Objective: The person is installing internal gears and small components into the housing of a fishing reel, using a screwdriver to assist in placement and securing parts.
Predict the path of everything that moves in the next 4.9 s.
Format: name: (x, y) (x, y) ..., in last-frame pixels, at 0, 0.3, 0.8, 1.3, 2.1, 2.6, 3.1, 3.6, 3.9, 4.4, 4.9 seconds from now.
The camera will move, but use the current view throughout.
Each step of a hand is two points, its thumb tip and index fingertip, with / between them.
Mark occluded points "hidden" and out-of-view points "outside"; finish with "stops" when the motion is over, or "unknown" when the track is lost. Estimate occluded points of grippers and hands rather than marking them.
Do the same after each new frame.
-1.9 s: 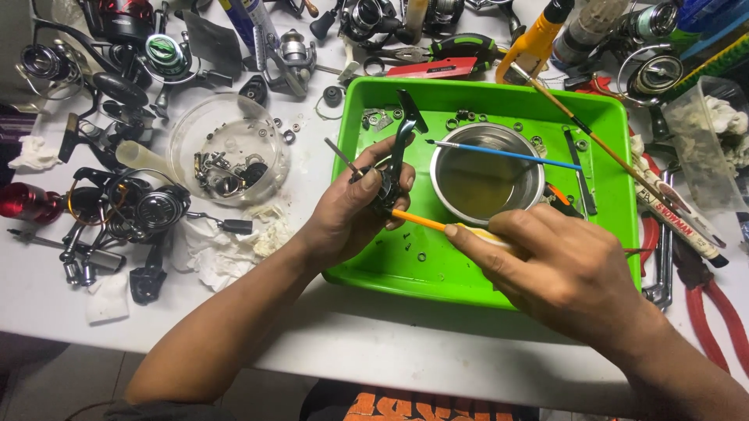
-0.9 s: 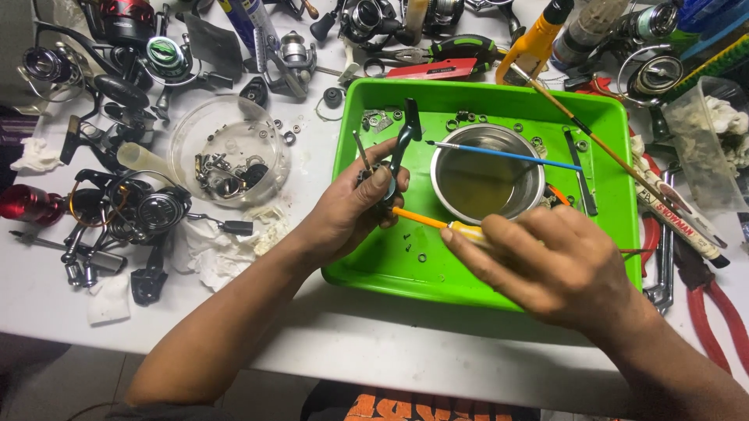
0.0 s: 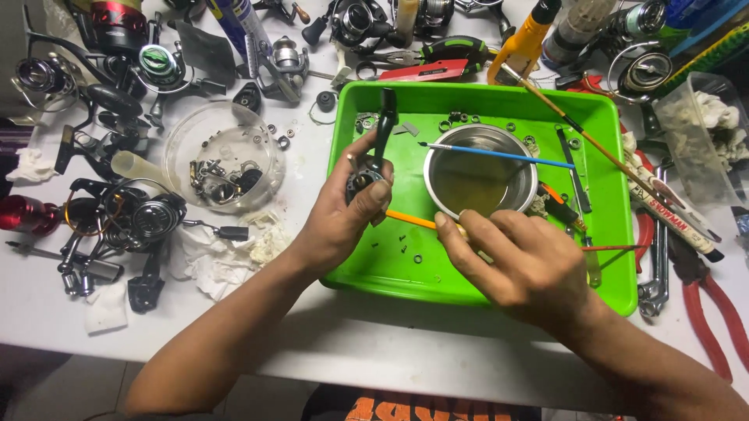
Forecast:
black fishing reel body: (369, 178) (372, 193) (374, 190) (371, 184) (376, 183) (378, 186) (368, 180) (370, 185) (371, 186) (373, 190) (375, 192)
orange and yellow screwdriver: (438, 226) (440, 250) (441, 247) (442, 232) (444, 237) (445, 238) (458, 215) (450, 215) (450, 213) (451, 225) (457, 212)
left hand: (384, 189)/(381, 132) (392, 221)/(384, 135) (384, 213)/(385, 129) (377, 199)/(383, 131) (390, 196)/(386, 133) (394, 205)/(388, 136) (359, 199)/(383, 138) (359, 203)/(392, 141) (361, 200)/(394, 141) (380, 218)/(400, 154) (389, 219)/(397, 153)
right hand: (447, 231)/(443, 224) (447, 245)/(430, 246) (447, 255)/(434, 243) (444, 242)/(448, 226) (443, 267)/(446, 224) (447, 249)/(443, 241) (468, 236)/(461, 211) (460, 231)/(451, 211) (475, 221)/(449, 207) (450, 244)/(447, 213) (452, 221)/(465, 199)

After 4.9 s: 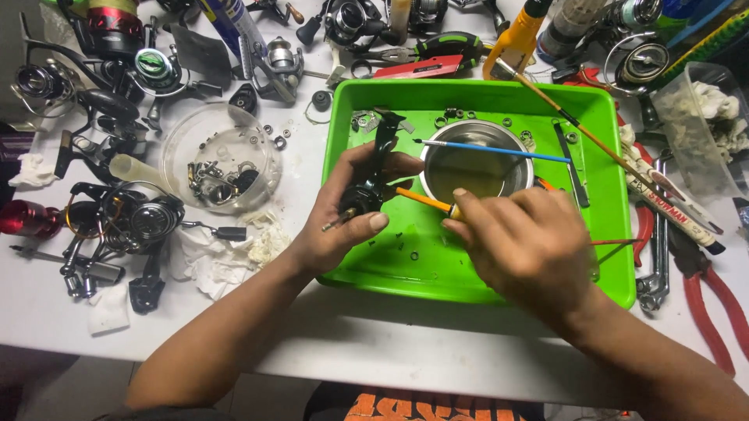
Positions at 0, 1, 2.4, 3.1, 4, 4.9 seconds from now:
black fishing reel body: (367, 191) (368, 195) (364, 211) (354, 184) (361, 186) (365, 188)
orange and yellow screwdriver: (451, 209) (452, 205) (450, 226) (441, 231) (438, 228) (437, 244)
left hand: (381, 218)/(389, 151) (386, 218)/(394, 146) (383, 244)/(393, 170) (346, 185)/(375, 134) (372, 192)/(388, 144) (378, 216)/(392, 146)
right hand: (446, 219)/(458, 196) (456, 210)/(459, 191) (457, 231)/(450, 248) (449, 243)/(442, 225) (454, 233)/(439, 225) (437, 277)/(436, 232)

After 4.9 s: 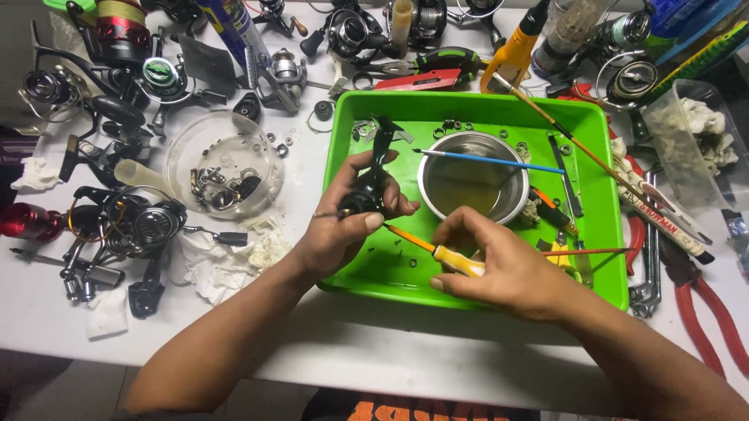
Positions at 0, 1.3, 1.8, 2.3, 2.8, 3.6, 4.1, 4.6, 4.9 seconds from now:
black fishing reel body: (366, 194) (355, 184) (354, 185) (359, 186) (358, 189) (359, 186) (363, 191) (359, 191) (380, 198)
orange and yellow screwdriver: (435, 250) (425, 231) (429, 229) (429, 240) (425, 246) (426, 244) (426, 238) (496, 197) (521, 192)
left hand: (379, 222)/(393, 154) (367, 198)/(374, 140) (367, 198)/(373, 140) (371, 204)/(378, 145) (370, 212)/(379, 145) (371, 203)/(378, 147) (378, 209)/(379, 154) (328, 151)/(381, 136) (334, 150)/(409, 161)
right hand: (436, 282)/(435, 238) (454, 234)/(426, 222) (444, 236)/(436, 227) (436, 265)/(435, 230) (429, 244)/(414, 241) (431, 264)/(439, 253) (426, 241)/(423, 224) (497, 217)/(499, 192) (518, 219)/(518, 187)

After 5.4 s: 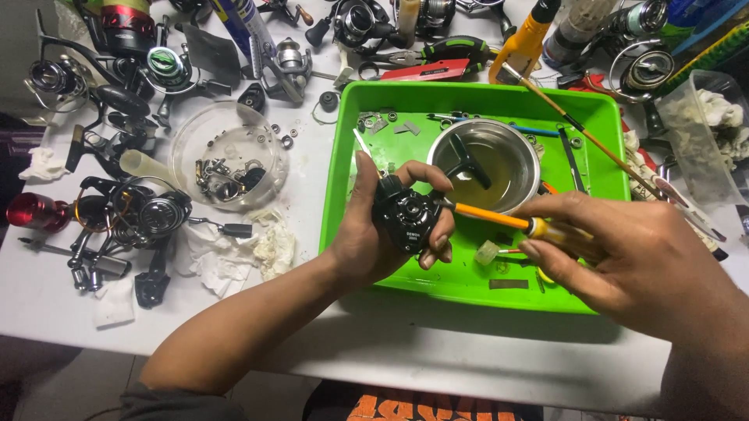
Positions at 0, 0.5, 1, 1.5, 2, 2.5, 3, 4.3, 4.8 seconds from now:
black fishing reel body: (408, 215) (408, 223) (409, 218) (397, 160) stops
orange and yellow screwdriver: (530, 226) (524, 244) (511, 250) (472, 216) (459, 217) (457, 221) (459, 220) (451, 218) (450, 221)
left hand: (359, 158)/(444, 193) (364, 171)/(450, 208) (378, 175)/(450, 203) (382, 119)/(429, 143) (378, 123)/(419, 151) (374, 122)/(417, 157) (367, 119)/(414, 158) (354, 125)/(413, 161) (350, 119)/(414, 164)
right hand: (531, 257)/(520, 219) (529, 273)/(517, 236) (532, 278)/(510, 234) (499, 232)/(476, 216) (484, 235)/(459, 215) (477, 238)/(453, 219) (479, 235)/(453, 219) (473, 222)/(444, 214) (466, 237)/(452, 216)

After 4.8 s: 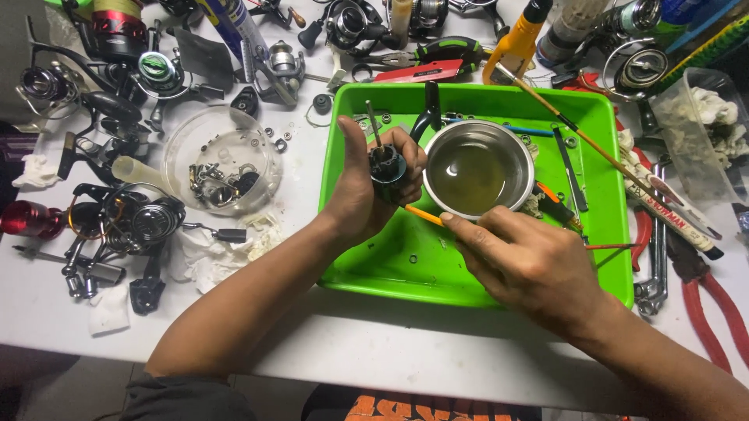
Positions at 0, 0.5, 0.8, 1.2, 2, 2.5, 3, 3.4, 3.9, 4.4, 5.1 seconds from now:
black fishing reel body: (389, 167) (393, 172) (385, 167) (391, 177) (384, 173) (383, 176) (388, 184) (385, 177) (394, 180) stops
orange and yellow screwdriver: (445, 223) (444, 228) (446, 232) (441, 236) (445, 232) (440, 230) (439, 241) (449, 232) (454, 224) (449, 228) (449, 234)
left hand: (342, 123)/(408, 167) (349, 145)/(412, 174) (339, 142)/(406, 169) (334, 152)/(413, 174) (327, 143)/(402, 168) (325, 144)/(402, 174) (330, 154)/(407, 184) (324, 139)/(405, 172) (343, 127)/(413, 178) (351, 136)/(413, 180) (351, 146)/(412, 184)
right hand: (461, 239)/(447, 219) (472, 231)/(436, 217) (444, 255)/(445, 222) (448, 241)/(438, 244) (449, 243)/(449, 227) (453, 234)/(432, 221) (436, 251)/(427, 238) (450, 243)/(443, 229) (456, 235)/(451, 213) (449, 240)/(445, 217) (446, 253)/(443, 232)

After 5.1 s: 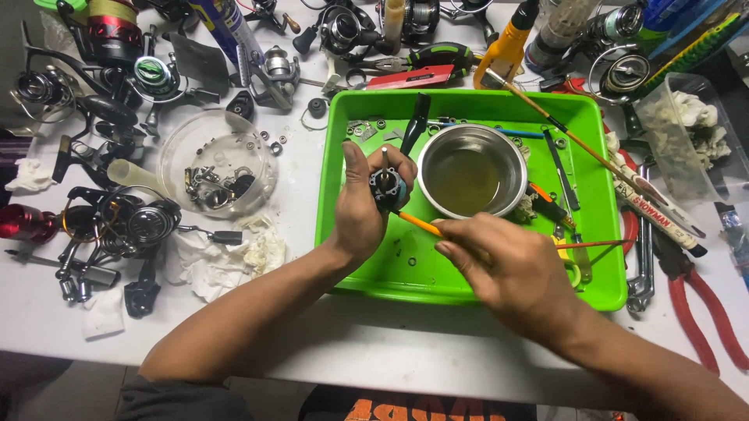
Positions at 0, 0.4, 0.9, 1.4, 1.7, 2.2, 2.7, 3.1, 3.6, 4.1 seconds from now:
black fishing reel body: (389, 185) (391, 186) (376, 172) (383, 184) (384, 187) (391, 196) (387, 206) (371, 169) (412, 187) (383, 136)
orange and yellow screwdriver: (442, 233) (442, 237) (467, 213) (464, 218) (462, 217) (463, 222) (454, 225) (459, 227) (446, 242) (481, 221)
left hand: (347, 148)/(406, 185) (349, 153)/(411, 188) (334, 126)/(414, 162) (341, 129)/(443, 166) (342, 135)/(439, 170) (353, 152)/(445, 181) (365, 157)/(442, 203) (328, 128)/(417, 149) (432, 218)/(417, 164) (400, 168)/(393, 123)
right hand: (440, 252)/(437, 232) (440, 252)/(436, 236) (466, 235)/(465, 207) (467, 232)/(459, 206) (470, 230)/(459, 205) (485, 226)/(456, 211) (456, 236)/(450, 215) (469, 246)/(460, 223) (466, 266)/(448, 239) (482, 242)/(484, 221)

